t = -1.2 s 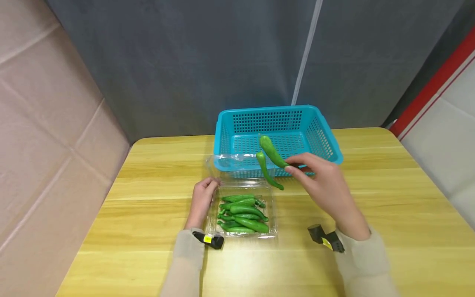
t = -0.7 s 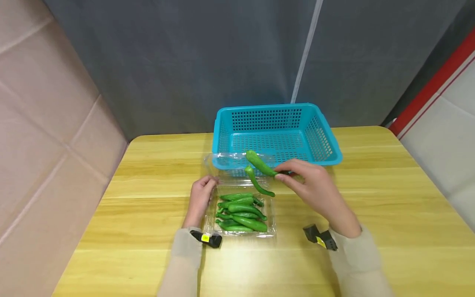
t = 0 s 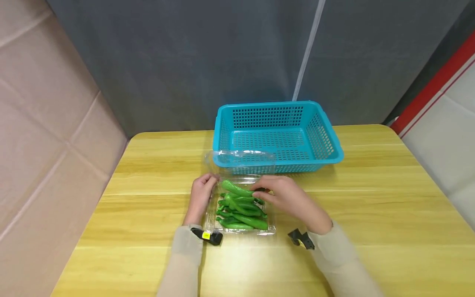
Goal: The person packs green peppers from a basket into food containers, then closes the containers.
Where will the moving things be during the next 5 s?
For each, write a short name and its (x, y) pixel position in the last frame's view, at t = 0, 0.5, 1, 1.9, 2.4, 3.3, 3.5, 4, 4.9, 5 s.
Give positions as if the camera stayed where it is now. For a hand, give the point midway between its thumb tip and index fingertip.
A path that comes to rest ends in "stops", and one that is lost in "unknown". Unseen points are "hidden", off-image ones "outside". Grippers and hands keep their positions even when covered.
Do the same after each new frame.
right hand: (252, 195) (245, 197) (244, 194) (257, 185) (277, 185) (272, 182) stops

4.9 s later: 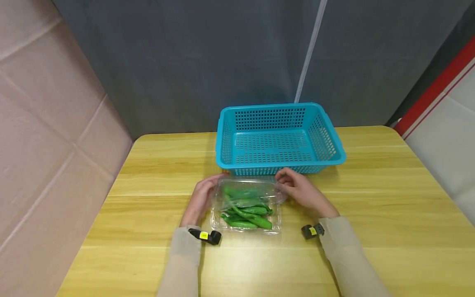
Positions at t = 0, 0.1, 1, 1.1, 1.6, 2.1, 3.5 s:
pair of green peppers: (239, 200) (239, 200) (240, 189) (240, 188) (239, 188) (239, 188) (243, 186)
clear plastic clamshell container: (246, 205) (246, 205) (248, 197) (248, 196) (246, 196) (247, 195) (250, 194)
left hand: (220, 178) (219, 177) (219, 174) (219, 174) (218, 173) (216, 173) (219, 201)
right hand: (277, 184) (276, 183) (283, 181) (283, 185) (278, 200) stops

